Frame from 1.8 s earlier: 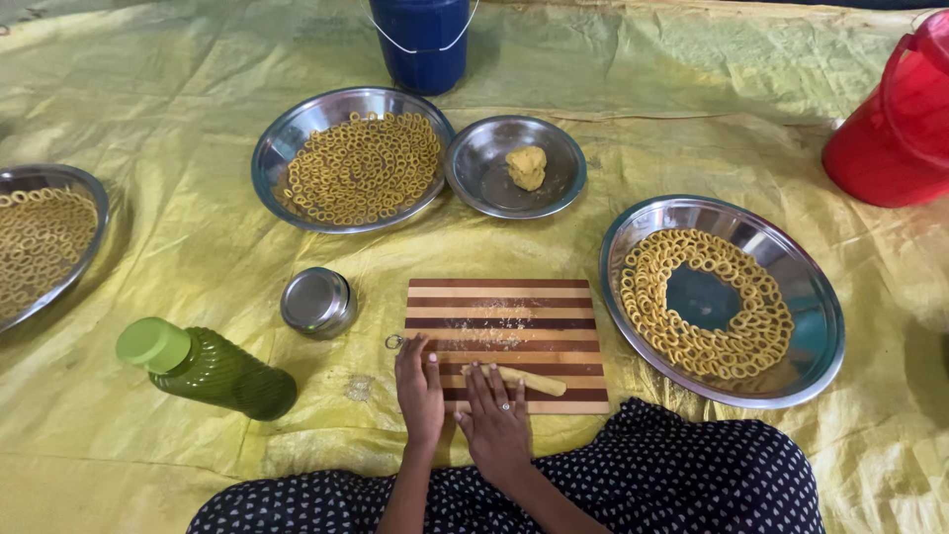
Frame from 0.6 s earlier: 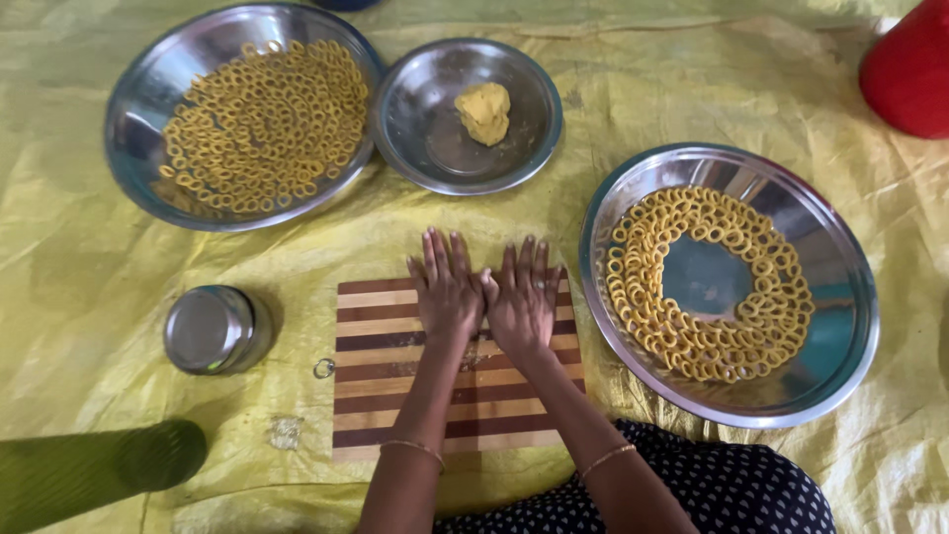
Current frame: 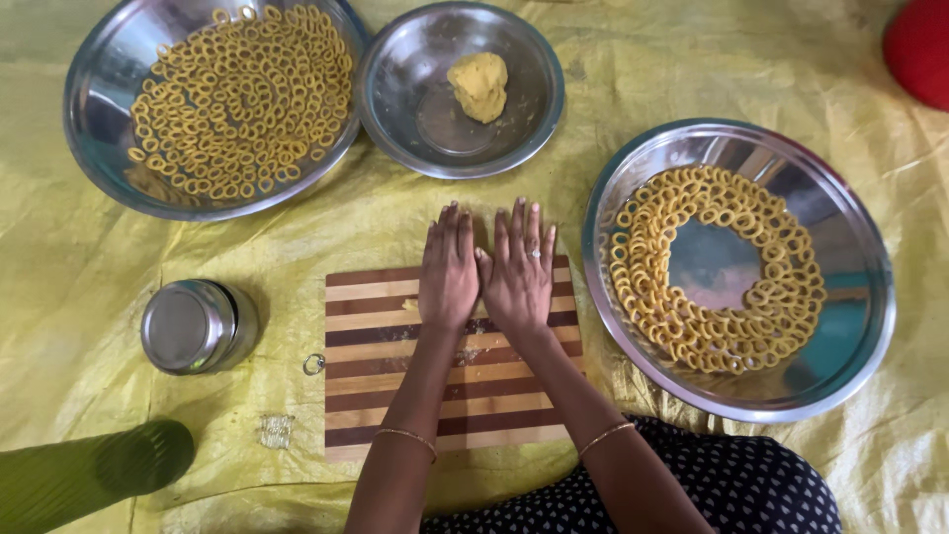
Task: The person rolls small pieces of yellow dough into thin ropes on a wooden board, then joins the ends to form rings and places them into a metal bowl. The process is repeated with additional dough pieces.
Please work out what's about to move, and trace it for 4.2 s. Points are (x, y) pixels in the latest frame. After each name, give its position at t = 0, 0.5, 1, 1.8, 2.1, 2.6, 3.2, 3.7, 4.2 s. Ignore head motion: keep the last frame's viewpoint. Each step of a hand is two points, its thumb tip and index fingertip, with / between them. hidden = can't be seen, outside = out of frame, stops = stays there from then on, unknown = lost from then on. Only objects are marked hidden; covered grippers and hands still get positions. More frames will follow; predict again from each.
yellow dough rope: (477, 304) (482, 337) (487, 414) (492, 377) (501, 393) (468, 441) (486, 444) (506, 431) (488, 424)
left hand: (471, 250)/(461, 216) (477, 294)/(443, 260) (487, 409)/(469, 362) (467, 422)/(477, 411) (503, 441)/(500, 424) (477, 432)/(477, 413) (485, 464)/(487, 416) (477, 423)/(491, 408) (482, 427)/(485, 409)
right hand: (482, 249)/(504, 209) (482, 310)/(502, 269) (489, 428)/(495, 375) (526, 386)/(520, 374) (505, 418)/(499, 396) (480, 452)/(470, 442) (497, 473)/(493, 426) (531, 428)/(510, 422) (516, 435)/(491, 413)

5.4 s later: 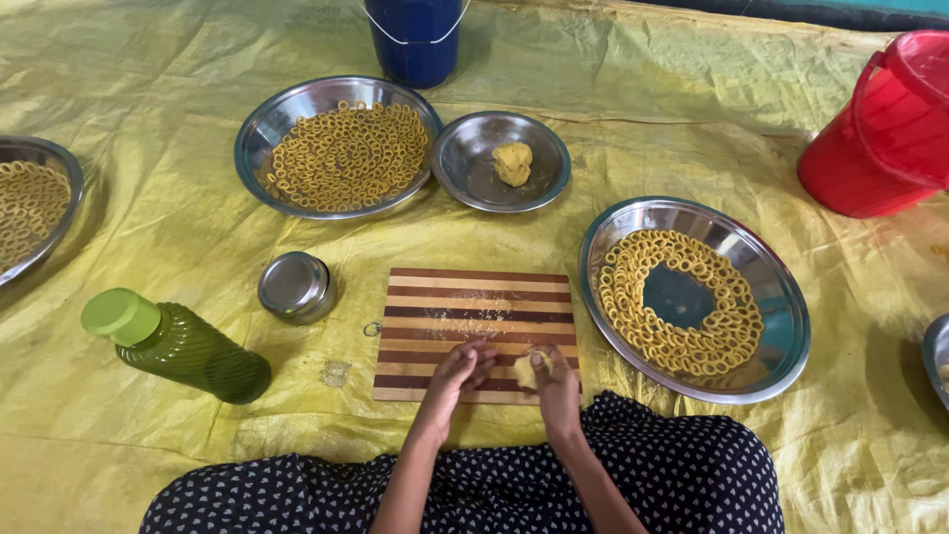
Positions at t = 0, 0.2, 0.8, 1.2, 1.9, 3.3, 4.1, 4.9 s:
yellow dough rope: (531, 369) (485, 353) (452, 362) (556, 359) (550, 366) hidden (543, 405) (536, 390)
left hand: (478, 351)/(488, 344) (496, 371)/(487, 340) (466, 349)/(470, 344) (488, 354)/(536, 358) (476, 347)/(488, 339) (485, 349)/(503, 336) (544, 413)/(547, 400) (530, 390)/(535, 397)
right hand: (538, 359)/(525, 353) (501, 372)/(518, 336) (520, 354)/(522, 331) (544, 353)/(542, 345) (537, 350)/(530, 360) (571, 341)/(558, 368) (580, 334)/(555, 358) (562, 345)/(532, 351)

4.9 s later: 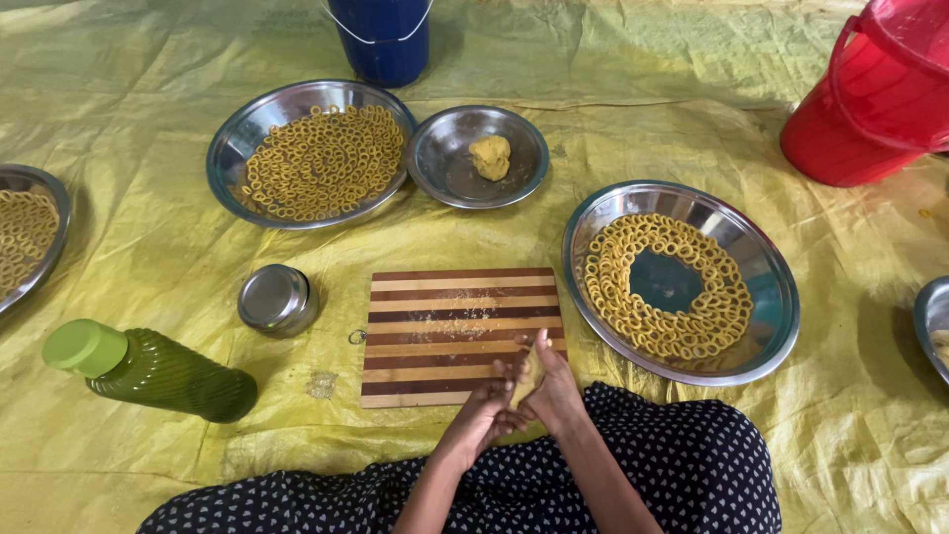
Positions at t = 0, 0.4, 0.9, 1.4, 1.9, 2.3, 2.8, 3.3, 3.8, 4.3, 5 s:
yellow dough rope: (522, 386) (534, 373) (490, 366) (494, 370) (484, 373) (464, 366) (462, 332) (460, 301) (466, 296) (477, 332) (493, 386)
left hand: (515, 386)/(521, 392) (520, 398)/(519, 394) (490, 379)/(486, 360) (485, 384)/(487, 359) (476, 376)/(478, 360) (460, 361)/(443, 336) (456, 297)/(425, 271) (452, 236)/(431, 203) (474, 261)/(481, 234) (466, 294)/(436, 264) (523, 419)/(490, 386)
right hand: (545, 338)/(516, 346) (557, 341)/(538, 348) (512, 360)/(506, 352) (497, 376)/(495, 365) (505, 375)/(498, 356) (471, 374)/(475, 342) (463, 298)/(483, 270) (456, 241)/(479, 217) (449, 253)/(470, 218) (461, 295)/(476, 266) (518, 433)/(509, 389)

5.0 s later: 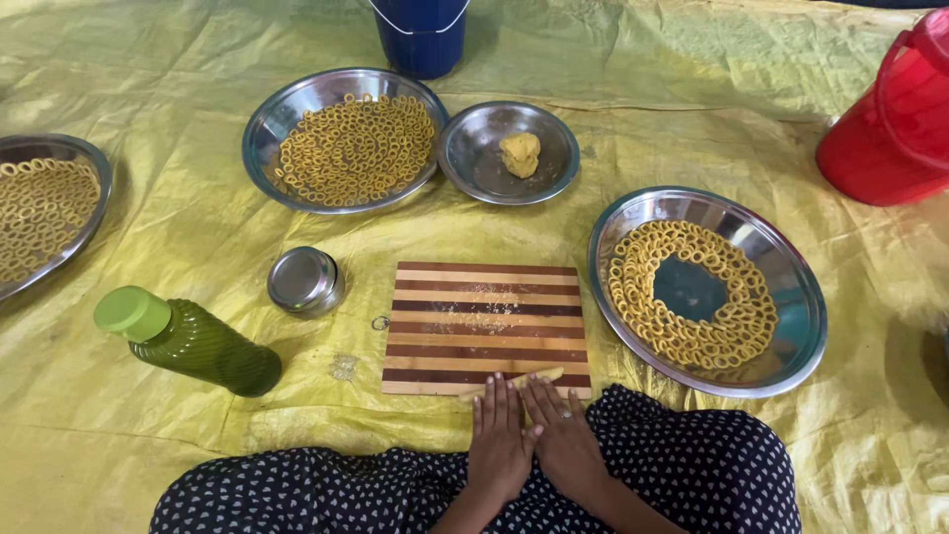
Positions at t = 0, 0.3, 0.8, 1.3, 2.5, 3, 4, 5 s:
yellow dough rope: (513, 383) (515, 378) (500, 334) (486, 297) (513, 382) (503, 357) (486, 290) (502, 353)
left hand: (541, 418)/(509, 383) (535, 405)/(505, 371) (500, 302)/(469, 274) (493, 238)/(472, 207) (530, 429)/(509, 385) (516, 364)/(498, 332) (497, 230)/(482, 200) (519, 364)/(486, 326)
right hand: (535, 431)/(528, 387) (539, 422)/(525, 378) (494, 312)/(502, 276) (492, 244)/(506, 211) (520, 428)/(521, 381) (517, 365)/(503, 331) (497, 251)/(502, 211) (513, 369)/(527, 330)

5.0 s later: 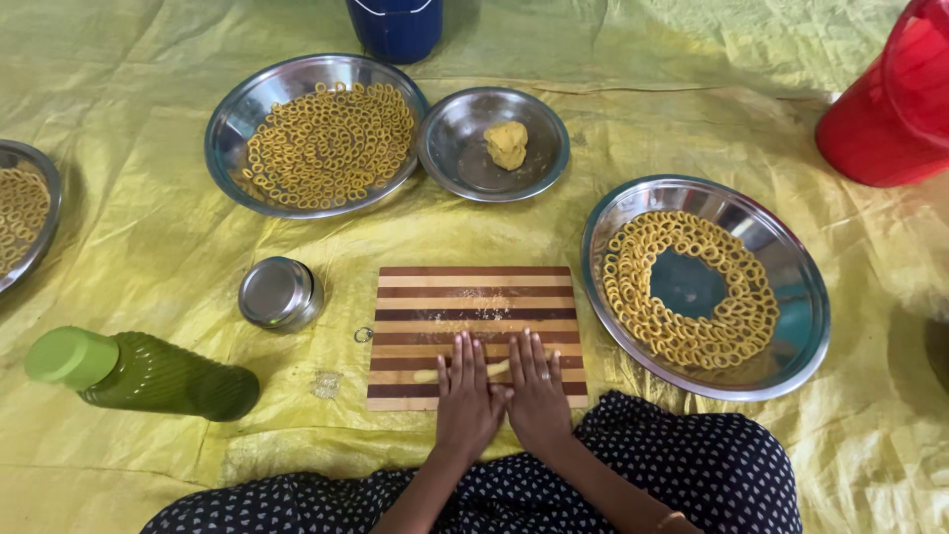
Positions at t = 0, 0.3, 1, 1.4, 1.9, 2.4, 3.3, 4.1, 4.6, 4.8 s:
yellow dough rope: (492, 369) (498, 393) (483, 341) (477, 304) (473, 291) (475, 317) (491, 360) (490, 340) (485, 314) (483, 308)
left hand: (510, 382)/(474, 341) (523, 443)/(491, 394) (506, 333)/(471, 304) (484, 250)/(456, 224) (488, 243)/(493, 215) (493, 278)/(499, 254) (500, 356)/(472, 320) (495, 330)/(468, 301) (485, 272)/(452, 247) (486, 265)/(454, 241)
right hand: (504, 385)/(518, 342) (515, 438)/(522, 390) (500, 345)/(492, 303) (481, 264)/(488, 230) (473, 242)/(492, 209) (482, 273)/(499, 242) (502, 356)/(505, 316) (497, 333)/(501, 294) (490, 273)/(500, 238) (488, 266)/(502, 233)

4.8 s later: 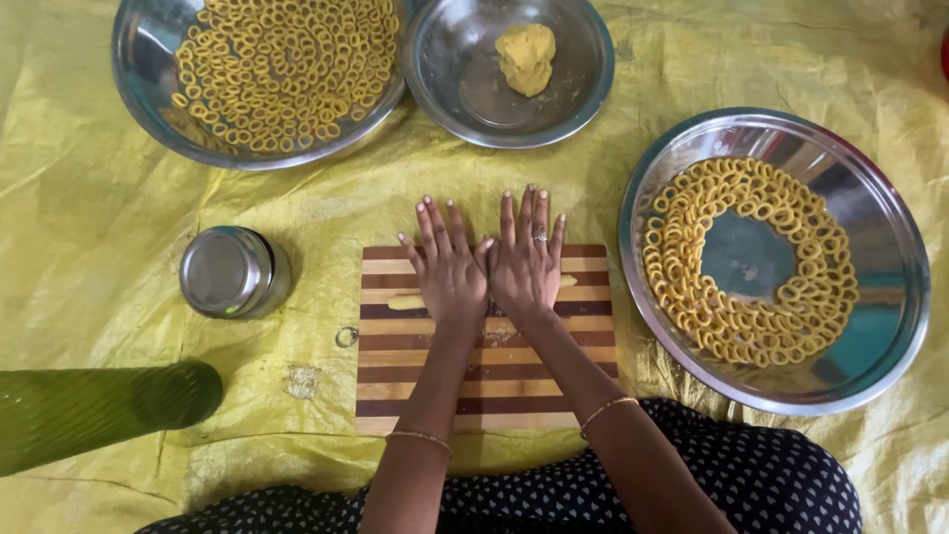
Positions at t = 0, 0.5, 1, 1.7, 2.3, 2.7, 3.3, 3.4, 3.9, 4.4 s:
yellow dough rope: (485, 294) (489, 342) (495, 339) (481, 271) (483, 311) (494, 348) (494, 363) (505, 352) (497, 267) (492, 322)
left hand: (489, 237)/(449, 202) (502, 300)/(478, 264) (500, 334)/(474, 292) (480, 275)/(464, 253) (416, 387)/(432, 328) (444, 398)/(439, 366) (483, 388)/(463, 349) (511, 376)/(488, 332) (510, 218)/(462, 182) (524, 323)/(500, 273)
right hand: (493, 239)/(512, 194) (501, 298)/(512, 253) (505, 332)/(510, 284) (495, 267)/(501, 229) (581, 362)/(548, 319) (557, 409)/(549, 363) (544, 390)/(573, 348) (541, 372)/(572, 331) (517, 220)/(544, 180) (528, 345)/(545, 288)

